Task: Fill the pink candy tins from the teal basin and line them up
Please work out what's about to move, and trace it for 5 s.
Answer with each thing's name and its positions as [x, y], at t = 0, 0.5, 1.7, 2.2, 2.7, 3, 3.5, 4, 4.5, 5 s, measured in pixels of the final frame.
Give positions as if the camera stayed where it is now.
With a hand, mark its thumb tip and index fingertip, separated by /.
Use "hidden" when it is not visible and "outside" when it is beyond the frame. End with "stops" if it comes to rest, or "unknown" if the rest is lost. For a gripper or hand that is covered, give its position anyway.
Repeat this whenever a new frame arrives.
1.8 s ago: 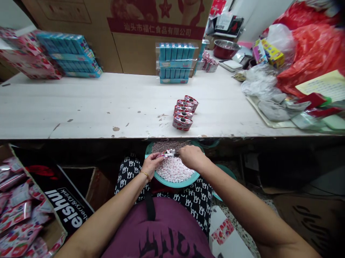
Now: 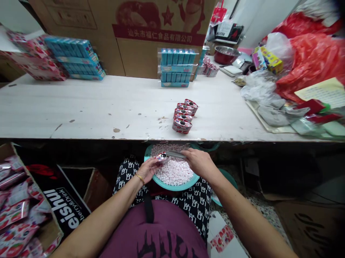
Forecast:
metal scoop: [177, 154] [176, 156] hidden [174, 161] [176, 162] [176, 158] [173, 156] [178, 163] [173, 155] [170, 154]
pink candy tin: [161, 158] [160, 156] [178, 131] stops
pink candy tin: hidden hidden hidden hidden [77, 194] [151, 161] [160, 159] [152, 156] [156, 156] [159, 155]
left hand: [159, 160]/[158, 158] [157, 159]/[156, 156] [38, 204]/[38, 201] unknown

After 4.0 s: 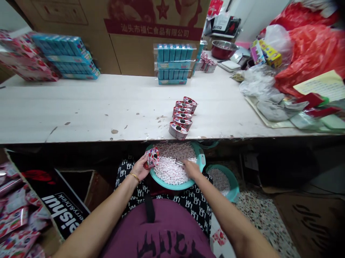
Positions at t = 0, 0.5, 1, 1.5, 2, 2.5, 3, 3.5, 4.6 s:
metal scoop: [178, 163] [174, 155] [171, 154] [173, 154] [177, 152] [179, 165] [175, 157] [173, 152] [181, 162]
pink candy tin: [152, 157] [156, 157] [159, 156] [161, 157] [162, 155] [154, 156] [160, 158] [160, 159] [176, 131]
left hand: [149, 156]/[150, 152] [153, 154]/[155, 150] [155, 154]/[157, 150] [158, 154]/[160, 151] [157, 154]/[161, 154] [150, 154]/[154, 152] [156, 155]/[159, 154] [158, 156]/[163, 154] [175, 139]/[170, 117]
right hand: [185, 166]/[182, 163] [182, 160]/[178, 156] [180, 156]/[179, 156] [184, 155]/[181, 156] [188, 155]/[183, 152] [185, 170]/[182, 167] [184, 160]/[181, 157] [183, 158]/[180, 150] [178, 137]/[175, 123]

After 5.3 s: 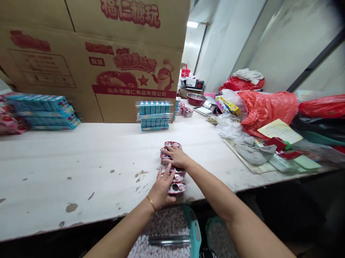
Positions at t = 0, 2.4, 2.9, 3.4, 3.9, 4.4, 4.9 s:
metal scoop: [169, 241] [167, 243] [165, 245] [181, 246] [160, 234] [169, 243] [156, 244]
row of pink candy tins: [171, 156] hidden hidden [202, 144] stops
pink candy tin: [176, 176] hidden hidden [208, 155] stops
pink candy tin: [177, 188] hidden hidden [210, 161] stops
pink candy tin: hidden hidden hidden hidden outside [138, 244] [142, 242]
right hand: [163, 161]/[161, 150] outside/[176, 255] outside [193, 256]/[191, 247] [167, 247]/[163, 239] outside/[175, 250] [165, 257]/[167, 250]

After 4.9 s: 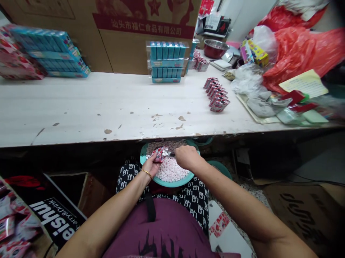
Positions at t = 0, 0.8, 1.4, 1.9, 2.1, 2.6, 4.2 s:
metal scoop: [170, 153] [172, 154] [171, 151] [172, 160] [171, 154] [169, 155] hidden
pink candy tin: [159, 155] [151, 154] [155, 153] [147, 154] [151, 155] [153, 154] [159, 155]
left hand: [156, 153]/[157, 152] [148, 153]/[149, 151] [152, 153]/[152, 152] [142, 155]/[144, 152] [148, 154]/[148, 152] [151, 154]/[151, 154] [158, 155]/[160, 152]
right hand: [178, 156]/[178, 155] [180, 160]/[176, 155] [184, 155]/[180, 155] [176, 164]/[173, 159] [180, 161]/[176, 155] [179, 158]/[174, 153] [168, 153]/[163, 144]

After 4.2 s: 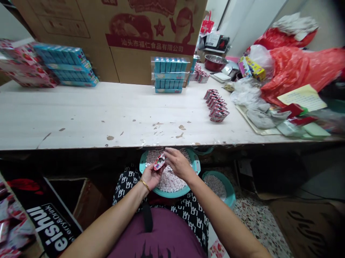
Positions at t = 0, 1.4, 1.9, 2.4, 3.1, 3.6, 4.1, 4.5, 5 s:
metal scoop: hidden hidden [182, 170] [179, 167] [173, 163] [177, 169] [176, 165] [173, 165] hidden
pink candy tin: [160, 163] hidden [223, 122] stops
pink candy tin: hidden hidden outside [151, 164] [163, 163] [155, 161] [153, 158] [161, 164] [158, 163]
left hand: [158, 163]/[161, 160] outside/[14, 252] outside [150, 166]/[148, 160] [161, 168]/[166, 160] [159, 165]/[156, 157] [156, 163]/[154, 155] [160, 168]/[164, 160] [160, 167]/[158, 160]

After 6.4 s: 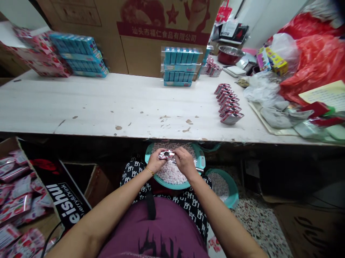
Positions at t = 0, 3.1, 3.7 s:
metal scoop: [198, 169] [187, 162] [172, 159]
pink candy tin: [167, 155] hidden [234, 124]
pink candy tin: hidden outside [153, 157]
left hand: [167, 160]/[168, 152] outside [157, 163]/[154, 154]
right hand: [173, 155]/[169, 153] [195, 164]/[191, 163] [180, 163]/[176, 162]

